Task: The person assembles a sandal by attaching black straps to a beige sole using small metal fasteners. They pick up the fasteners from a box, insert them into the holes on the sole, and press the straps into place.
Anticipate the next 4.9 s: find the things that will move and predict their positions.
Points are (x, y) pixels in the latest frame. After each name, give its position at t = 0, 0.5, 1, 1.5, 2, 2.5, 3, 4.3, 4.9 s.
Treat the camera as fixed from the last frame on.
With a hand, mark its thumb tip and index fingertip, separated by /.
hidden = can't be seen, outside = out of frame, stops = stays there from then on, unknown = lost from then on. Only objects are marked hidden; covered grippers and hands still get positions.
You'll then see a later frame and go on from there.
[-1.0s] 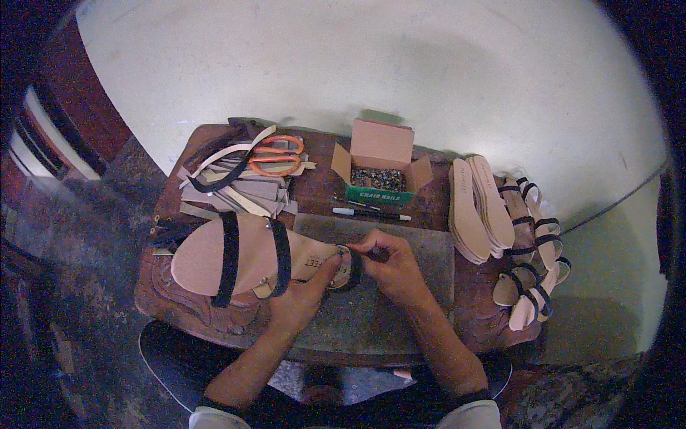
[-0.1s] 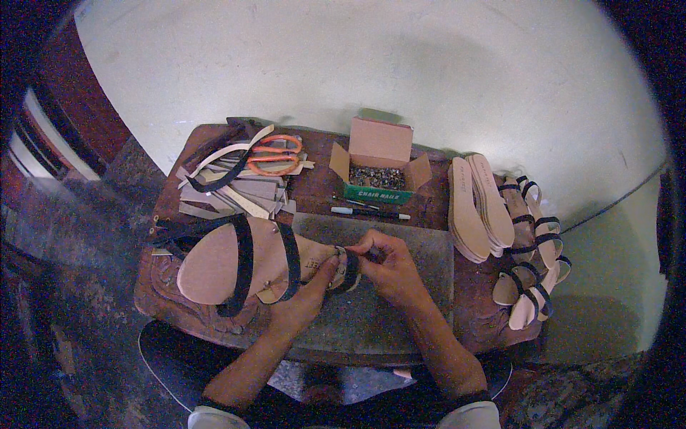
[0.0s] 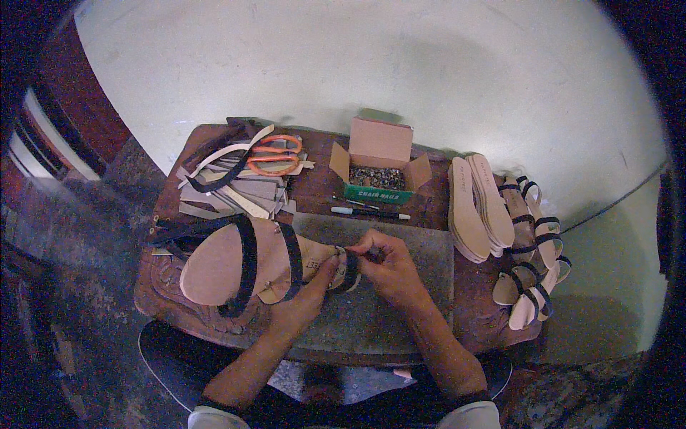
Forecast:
beige sandal with black straps: (274, 261) (266, 253) (268, 245) (266, 238) (269, 239) (270, 241) (274, 241) (523, 217) (523, 224)
left hand: (333, 262)/(333, 259) (333, 259)/(332, 251) (339, 260)/(335, 249) (333, 258)/(327, 245) (335, 257)/(328, 243) (339, 260)/(332, 245) (333, 251)/(327, 239) (504, 235)/(507, 229) (410, 220)/(412, 232)
right hand: (349, 258)/(352, 257) (348, 255)/(349, 247) (350, 258)/(351, 250) (355, 257)/(354, 241) (352, 279)/(357, 244) (359, 268)/(362, 239) (369, 257)/(369, 248) (528, 260)/(531, 256) (428, 261)/(429, 250)

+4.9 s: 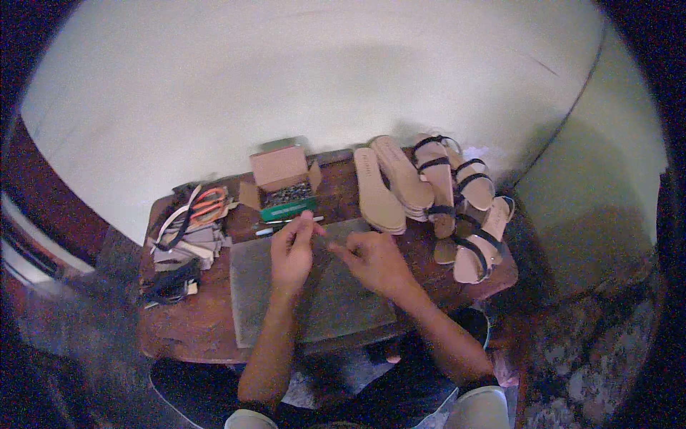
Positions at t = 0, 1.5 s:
left hand: (309, 220)/(320, 228) (218, 305)/(217, 295)
right hand: (343, 248)/(343, 238) (272, 264)/(270, 253)

